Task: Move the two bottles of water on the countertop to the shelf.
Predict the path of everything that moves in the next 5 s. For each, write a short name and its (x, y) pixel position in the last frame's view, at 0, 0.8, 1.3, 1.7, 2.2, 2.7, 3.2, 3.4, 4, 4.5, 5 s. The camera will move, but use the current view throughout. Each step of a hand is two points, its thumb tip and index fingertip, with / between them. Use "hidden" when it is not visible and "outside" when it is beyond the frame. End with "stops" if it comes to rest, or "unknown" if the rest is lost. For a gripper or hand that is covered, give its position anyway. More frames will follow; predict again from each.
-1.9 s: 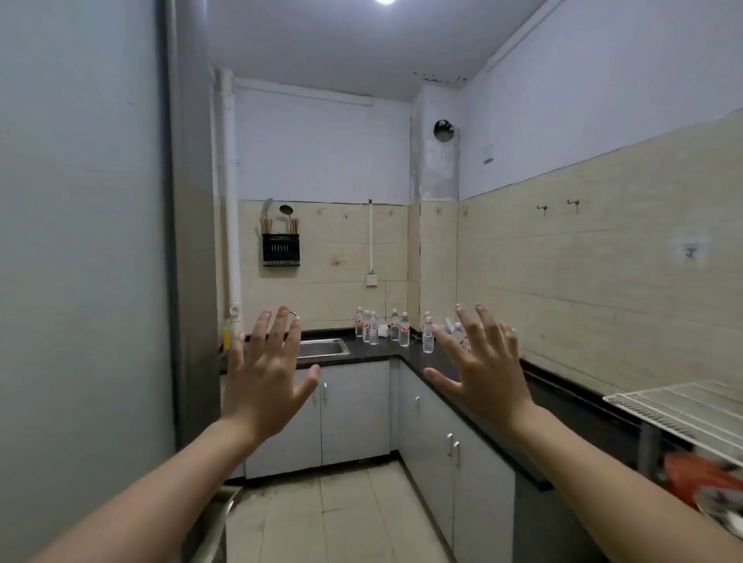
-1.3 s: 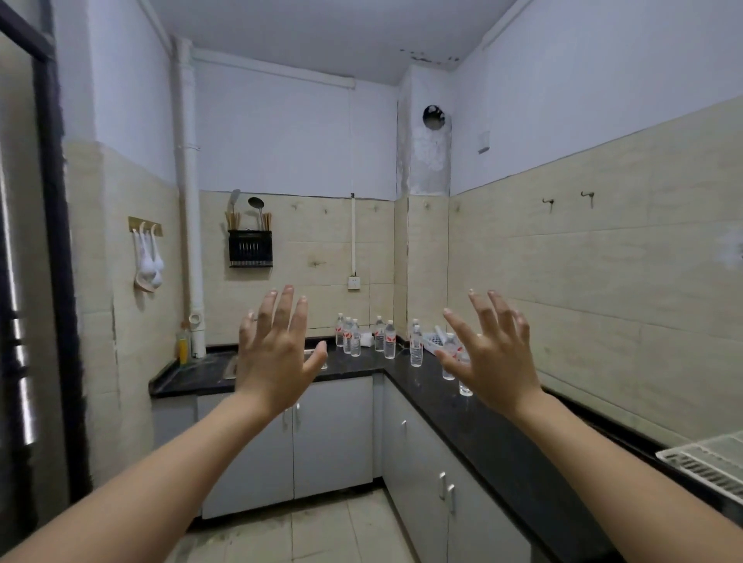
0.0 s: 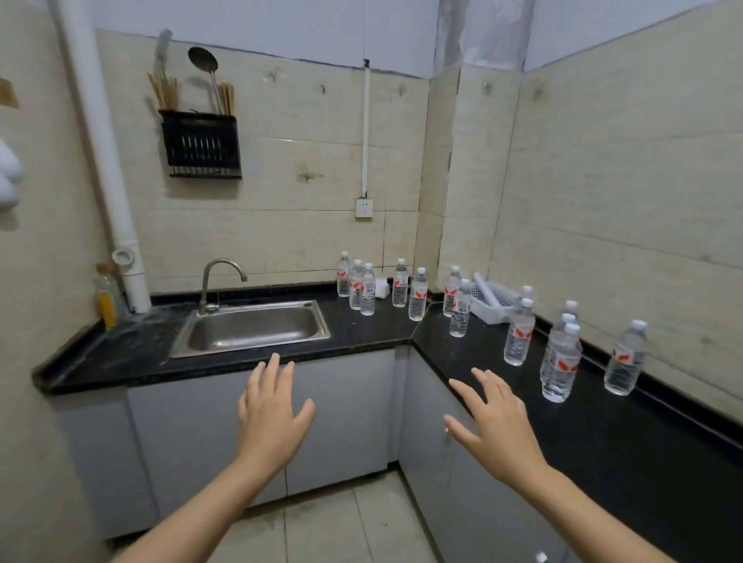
clear water bottle with white cap and red label: (356, 286) (356, 286) (356, 286) (356, 286) (356, 286) (356, 282) (356, 286) (356, 288) (367, 303) (430, 372) (557, 473)
clear water bottle with white cap and red label: (368, 290) (368, 290) (368, 290) (368, 290) (368, 290) (372, 286) (371, 287) (374, 288) (401, 316) (456, 419) outside
left hand: (311, 389)/(289, 355) (220, 356)/(213, 350) (310, 339)/(309, 337) (344, 317)/(341, 316) (339, 294)/(333, 291) (361, 280)/(347, 275) (363, 283)/(353, 276) (363, 284)/(356, 279) (372, 295)/(370, 295) (426, 361)/(441, 364) (542, 454)/(582, 465)
right hand: (442, 411)/(451, 373) (321, 341)/(328, 327) (358, 327)/(367, 319) (371, 301)/(380, 301) (358, 287)/(368, 280) (367, 282)/(371, 269) (361, 279)/(372, 272) (365, 281)/(374, 274) (391, 304)/(404, 298) (444, 387)/(469, 393) (589, 545)/outside

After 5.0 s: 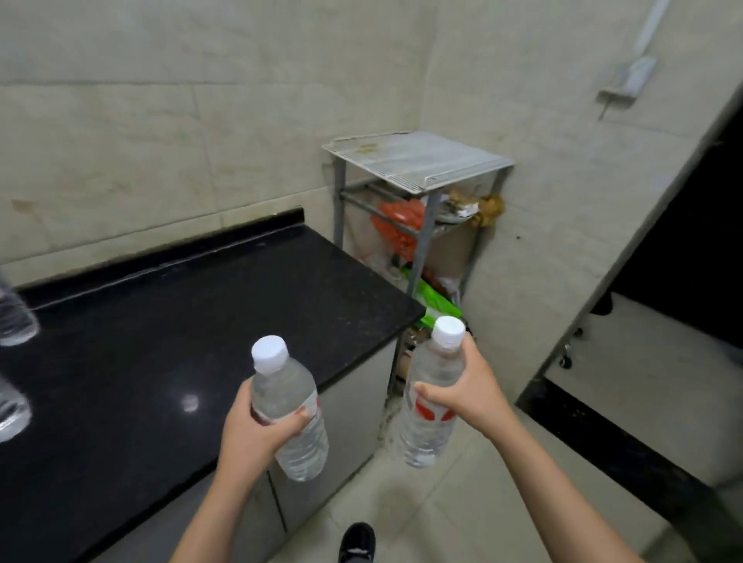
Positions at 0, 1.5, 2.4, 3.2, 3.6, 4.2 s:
clear water bottle with white cap and red label: (290, 412) (486, 105) (413, 96) (417, 90) (426, 93) (427, 93)
clear water bottle with white cap and red label: (432, 395) (538, 121) (459, 104) (433, 97) (435, 98) (447, 83)
left hand: (313, 417)/(288, 378) (490, 108)/(468, 94) (413, 93)/(399, 88) (416, 92)/(405, 85) (427, 94)/(414, 90) (402, 116)/(382, 106)
right hand: (408, 388)/(433, 340) (534, 114)/(544, 89) (450, 96)/(461, 80) (425, 88)/(427, 77) (428, 89)/(430, 79) (430, 99)/(436, 84)

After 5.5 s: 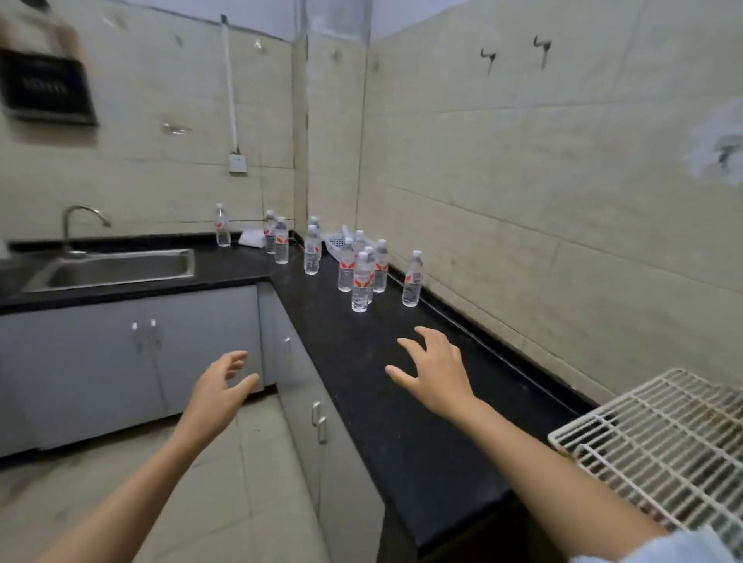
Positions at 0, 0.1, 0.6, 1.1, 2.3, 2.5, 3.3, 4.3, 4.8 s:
clear water bottle with white cap and red label: (222, 226) (222, 226) (222, 226) (222, 226) (222, 226) (222, 226) (222, 226) (219, 229) (226, 244)
clear water bottle with white cap and red label: (269, 232) (269, 232) (269, 232) (269, 232) (269, 232) (269, 232) (269, 232) (261, 236) (243, 245)
left hand: (256, 373)/(249, 353) (208, 368)/(204, 348) (74, 385)/(74, 369) (11, 317)/(9, 307) (163, 262)/(164, 260) (185, 249)/(186, 248) (212, 233)/(206, 231) (224, 223)/(215, 219) (231, 236)/(227, 233)
right hand: (383, 364)/(401, 337) (341, 363)/(355, 332) (207, 365)/(226, 337) (153, 304)/(177, 298) (202, 246)/(225, 258) (220, 235)/(238, 245) (249, 227)/(263, 221) (253, 231)/(265, 224) (236, 239)/(246, 231)

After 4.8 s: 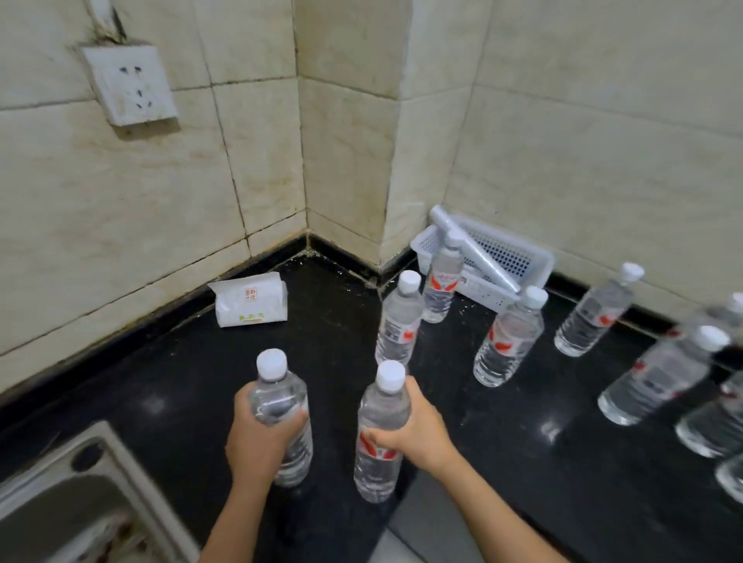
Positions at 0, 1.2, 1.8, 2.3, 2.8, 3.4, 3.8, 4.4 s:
clear water bottle with white cap and red label: (282, 418) outside hidden hidden hidden hidden hidden hidden

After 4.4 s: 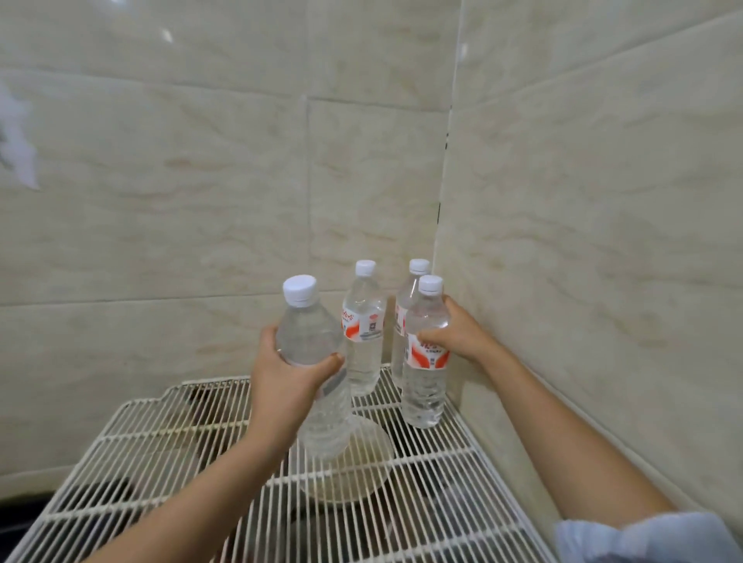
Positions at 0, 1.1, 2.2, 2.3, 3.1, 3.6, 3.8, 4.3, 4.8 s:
clear water bottle with white cap and red label: (316, 367) (376, 349) stops
clear water bottle with white cap and red label: (426, 353) (438, 343) stops
left hand: (344, 360)/(305, 324) (307, 413)/(272, 375) unknown
right hand: (410, 337)/(411, 307) (399, 365)/(416, 332) unknown

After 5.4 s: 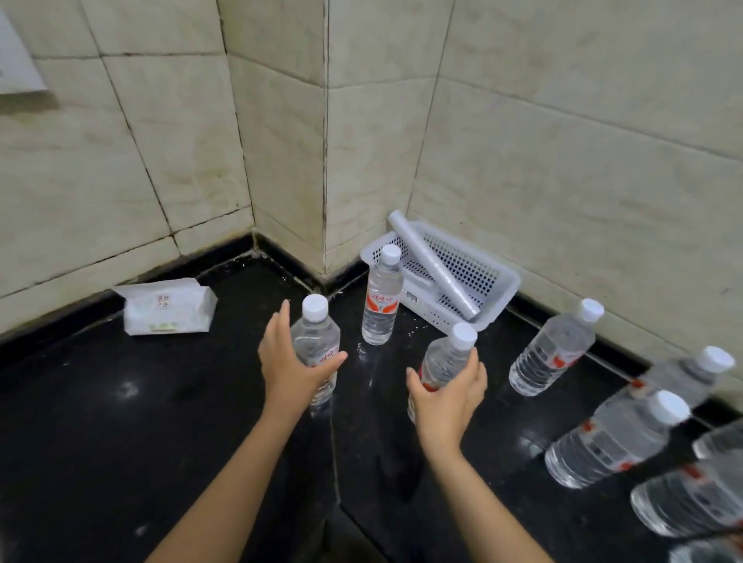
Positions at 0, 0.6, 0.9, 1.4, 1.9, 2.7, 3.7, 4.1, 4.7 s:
clear water bottle with white cap and red label: (316, 351) (322, 341) (320, 341) (382, 467) outside hidden hidden hidden hidden
clear water bottle with white cap and red label: (442, 369) (454, 376) (453, 402) outside hidden hidden hidden hidden hidden
left hand: (342, 355)/(286, 302) (340, 321)/(319, 291) (340, 323)/(323, 291) (416, 470)/(395, 418) unknown
right hand: (408, 369)/(468, 347) (432, 360)/(465, 338) (431, 387)/(466, 364) outside unknown

